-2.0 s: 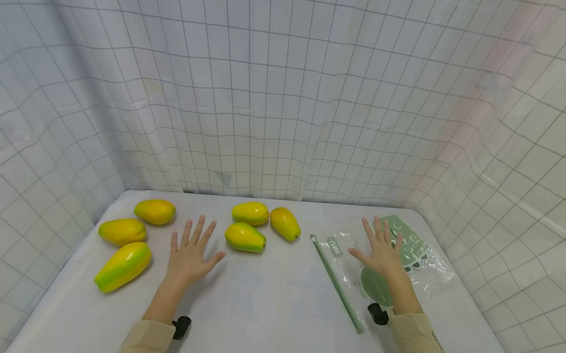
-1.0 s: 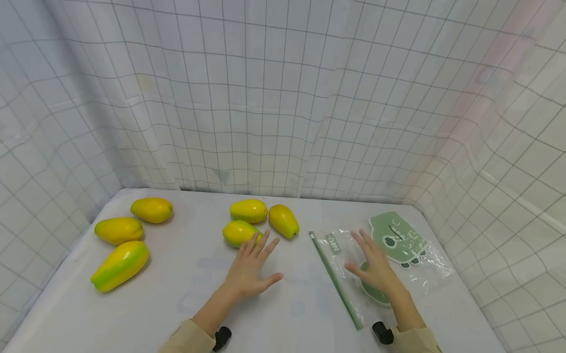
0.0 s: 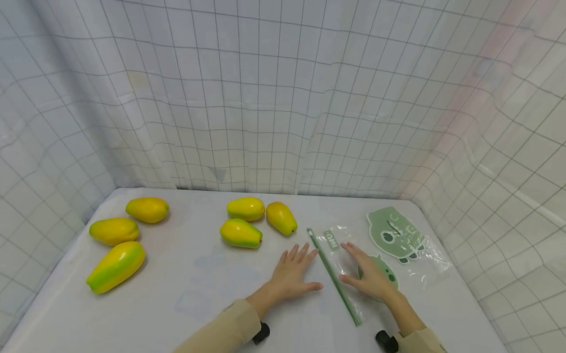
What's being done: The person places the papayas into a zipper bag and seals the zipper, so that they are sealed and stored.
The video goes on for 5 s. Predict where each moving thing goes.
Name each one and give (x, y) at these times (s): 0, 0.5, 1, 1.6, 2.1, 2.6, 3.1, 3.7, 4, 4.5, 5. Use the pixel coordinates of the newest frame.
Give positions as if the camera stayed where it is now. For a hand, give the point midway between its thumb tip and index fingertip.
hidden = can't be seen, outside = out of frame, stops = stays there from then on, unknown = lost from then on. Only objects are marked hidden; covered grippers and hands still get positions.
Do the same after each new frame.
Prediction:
right hand: (331, 260) (329, 264) (325, 267) (324, 270) (327, 271) (331, 276) (331, 279) (334, 281) stops

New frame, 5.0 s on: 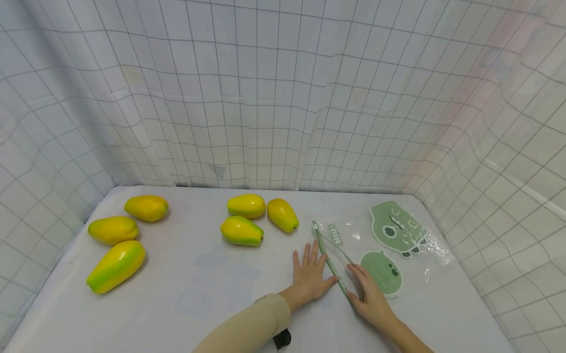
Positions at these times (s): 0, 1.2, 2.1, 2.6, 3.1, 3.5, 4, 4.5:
right hand: (339, 279) (342, 286) (350, 279) (352, 280) (352, 279) (353, 279) (354, 281) (357, 282)

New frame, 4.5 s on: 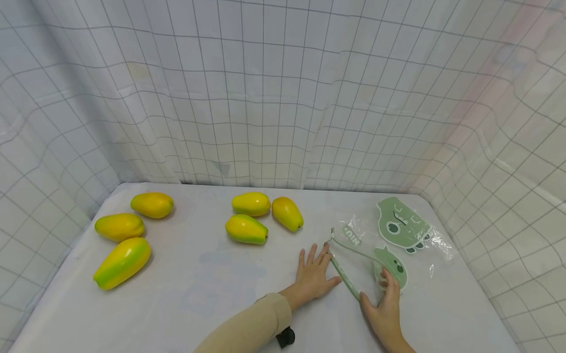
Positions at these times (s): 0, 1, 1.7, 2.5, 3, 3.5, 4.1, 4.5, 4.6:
right hand: (362, 282) (365, 283) (362, 278) (356, 272) stops

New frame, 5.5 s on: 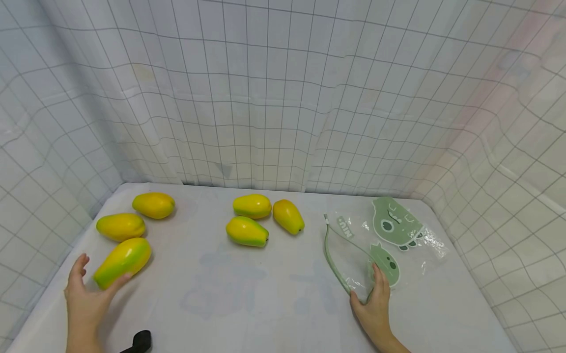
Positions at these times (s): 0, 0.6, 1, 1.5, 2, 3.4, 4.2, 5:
yellow-green papaya: (123, 263) (123, 263) (123, 263) (127, 262) (161, 249) (287, 250) (327, 259) (345, 258)
left hand: (97, 263) (101, 262) (102, 266) (108, 265) (145, 253) (272, 252) (313, 259) (331, 258)

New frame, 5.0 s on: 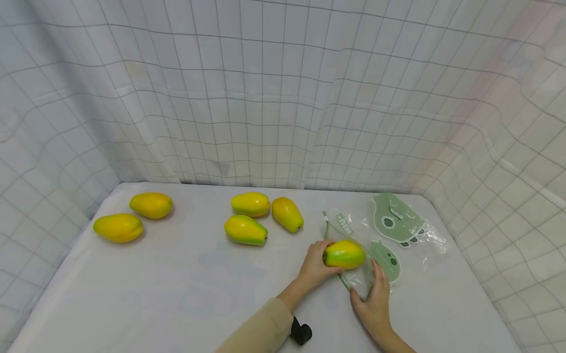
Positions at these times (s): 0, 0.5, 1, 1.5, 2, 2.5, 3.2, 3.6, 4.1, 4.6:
yellow-green papaya: (345, 255) (344, 256) (347, 254) (355, 250) (360, 246) stops
left hand: (331, 255) (325, 255) (326, 255) (335, 251) (341, 248) (340, 247) (313, 238) (275, 226) (235, 217) (225, 223)

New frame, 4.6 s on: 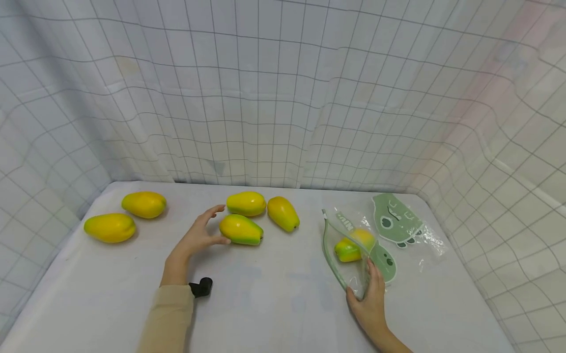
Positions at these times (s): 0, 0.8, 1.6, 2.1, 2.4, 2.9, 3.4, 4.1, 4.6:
yellow-green papaya: (241, 230) (241, 230) (245, 232) (269, 235) (285, 238) (306, 240) (317, 242) (328, 245) (337, 246)
left hand: (220, 222) (222, 228) (229, 231) (252, 234) (269, 238) (289, 240) (300, 243) (312, 247) (323, 248)

